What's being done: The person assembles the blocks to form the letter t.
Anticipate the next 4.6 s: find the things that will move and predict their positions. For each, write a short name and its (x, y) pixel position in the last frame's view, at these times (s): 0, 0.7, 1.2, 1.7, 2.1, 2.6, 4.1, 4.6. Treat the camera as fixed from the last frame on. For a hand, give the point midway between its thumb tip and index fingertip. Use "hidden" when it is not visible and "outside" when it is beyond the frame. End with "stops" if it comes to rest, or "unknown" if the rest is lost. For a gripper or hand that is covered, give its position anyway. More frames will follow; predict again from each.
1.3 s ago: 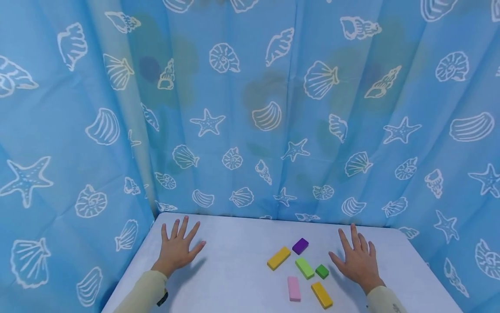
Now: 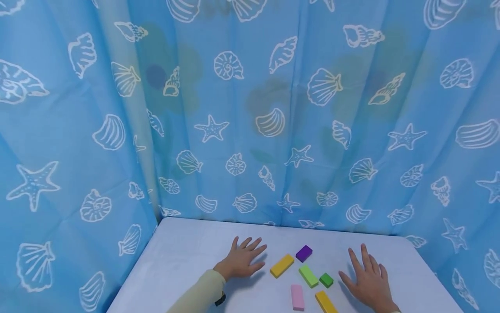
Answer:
yellow rectangular block: (282, 265) (285, 265) (281, 264) (269, 267) (255, 271) (247, 273) hidden (249, 272)
left hand: (268, 249) (288, 258) (287, 261) (275, 263) (262, 269) (256, 271) unknown
right hand: (345, 259) (351, 260) (354, 265) (345, 261) (333, 252) (320, 242) unknown

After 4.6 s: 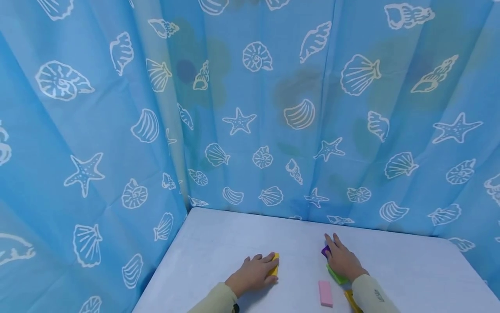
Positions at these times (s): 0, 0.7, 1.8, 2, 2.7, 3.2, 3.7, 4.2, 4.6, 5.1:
purple rectangular block: (326, 251) (320, 252) (303, 252) (300, 252) (295, 251) (293, 251) (290, 251) (283, 247) (275, 242) (269, 243)
right hand: (327, 241) (321, 247) (305, 248) (304, 247) (301, 247) (302, 246) (299, 246) (291, 242) (284, 239) (278, 238)

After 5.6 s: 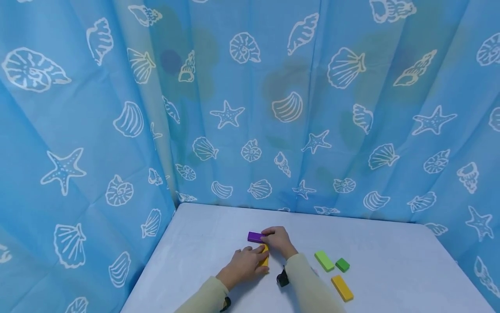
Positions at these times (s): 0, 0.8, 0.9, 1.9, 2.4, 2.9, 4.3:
right hand: (265, 232) (266, 235) (266, 234) (265, 234) (265, 234) (268, 232) (294, 231)

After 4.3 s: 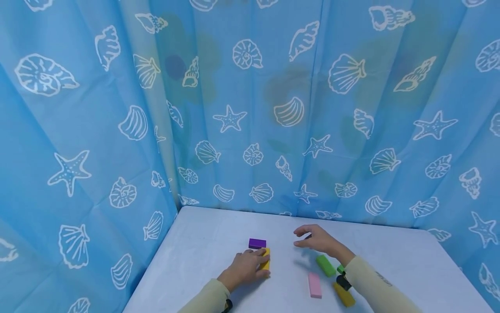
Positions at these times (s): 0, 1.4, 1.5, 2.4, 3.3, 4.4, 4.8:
light green rectangular block: (326, 265) (326, 265) (326, 265) (326, 266) (318, 260) (308, 253) (305, 251)
right hand: (295, 235) (323, 252) (324, 252) (326, 256) (317, 256) unknown

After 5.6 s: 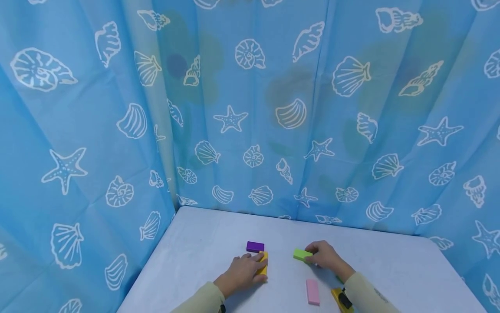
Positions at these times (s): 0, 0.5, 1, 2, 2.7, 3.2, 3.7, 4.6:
light green rectangular block: (303, 256) (298, 253) (297, 254) (298, 253) (293, 251) (288, 249) (284, 247) (280, 247)
right hand: (307, 252) (302, 249) (307, 247) (303, 248) (297, 245) (292, 244) (290, 242) (286, 241)

